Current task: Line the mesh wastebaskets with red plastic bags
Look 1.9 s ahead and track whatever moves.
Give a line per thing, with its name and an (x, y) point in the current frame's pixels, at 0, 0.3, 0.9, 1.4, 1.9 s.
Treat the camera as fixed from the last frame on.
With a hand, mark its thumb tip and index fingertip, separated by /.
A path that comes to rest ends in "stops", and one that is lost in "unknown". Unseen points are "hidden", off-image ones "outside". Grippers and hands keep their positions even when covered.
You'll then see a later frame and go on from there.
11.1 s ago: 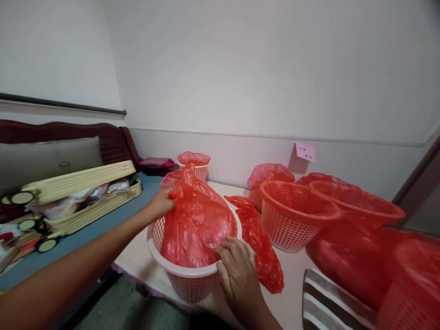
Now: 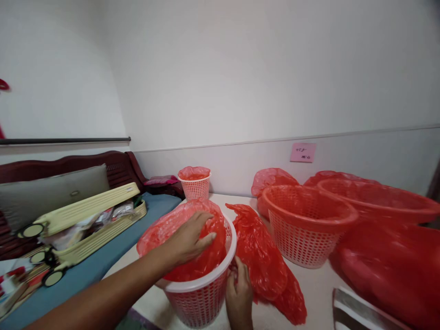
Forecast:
left hand: (212, 234)/(214, 221) (216, 213)/(219, 217) unknown

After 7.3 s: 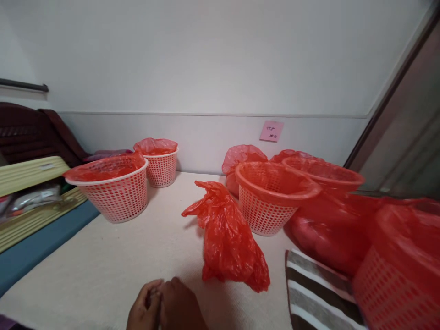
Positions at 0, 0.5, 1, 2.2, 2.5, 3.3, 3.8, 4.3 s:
crumpled red plastic bag: (227, 238) (225, 233) (212, 238) (192, 234) (194, 236) (198, 235) (199, 233) (201, 231)
left hand: (162, 284)/(162, 281) (193, 257)/(195, 257) (197, 255)/(191, 246) (192, 256)/(187, 247) (193, 255)/(188, 246) (184, 255)/(182, 239) (186, 252)/(184, 245) (190, 254)/(181, 245)
right hand: (166, 303)/(159, 297) (241, 239)/(249, 229) (217, 255)/(218, 244) (213, 251)/(211, 236) (218, 245)/(217, 234) (220, 241)/(220, 235) (216, 249)/(216, 238) (199, 256)/(195, 249)

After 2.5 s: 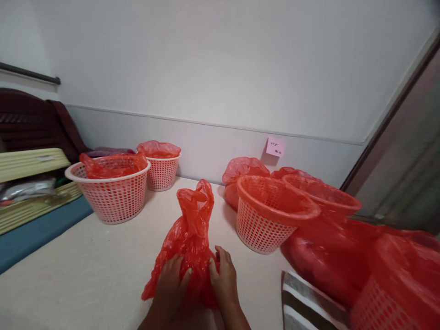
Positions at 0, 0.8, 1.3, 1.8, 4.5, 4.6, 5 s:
crumpled red plastic bag: (189, 246) (193, 246) (195, 244) (197, 242) (193, 258) (193, 257) (192, 248)
left hand: (187, 268)/(182, 257) (179, 266)/(178, 249) (180, 263)/(179, 255) (185, 266)/(175, 255) (185, 260)/(184, 252) stops
right hand: (215, 259)/(214, 246) (217, 254)/(217, 248) (212, 263)/(212, 251) (194, 269)/(190, 261) (203, 256)/(199, 263) (203, 255)/(199, 261) (198, 253)/(193, 252)

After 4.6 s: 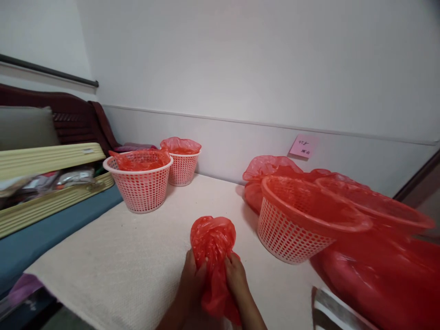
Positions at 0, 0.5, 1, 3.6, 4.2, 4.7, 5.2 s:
crumpled red plastic bag: (214, 255) (212, 245) (209, 235) (178, 278) stops
mesh wastebasket with red-covered rim: (301, 220) (301, 220) (301, 220) outside outside outside outside
left hand: (206, 256)/(205, 248) (206, 271)/(202, 246) (200, 249)/(194, 235) unknown
right hand: (224, 254)/(219, 260) (218, 251)/(213, 249) (205, 269)/(204, 252) outside unknown

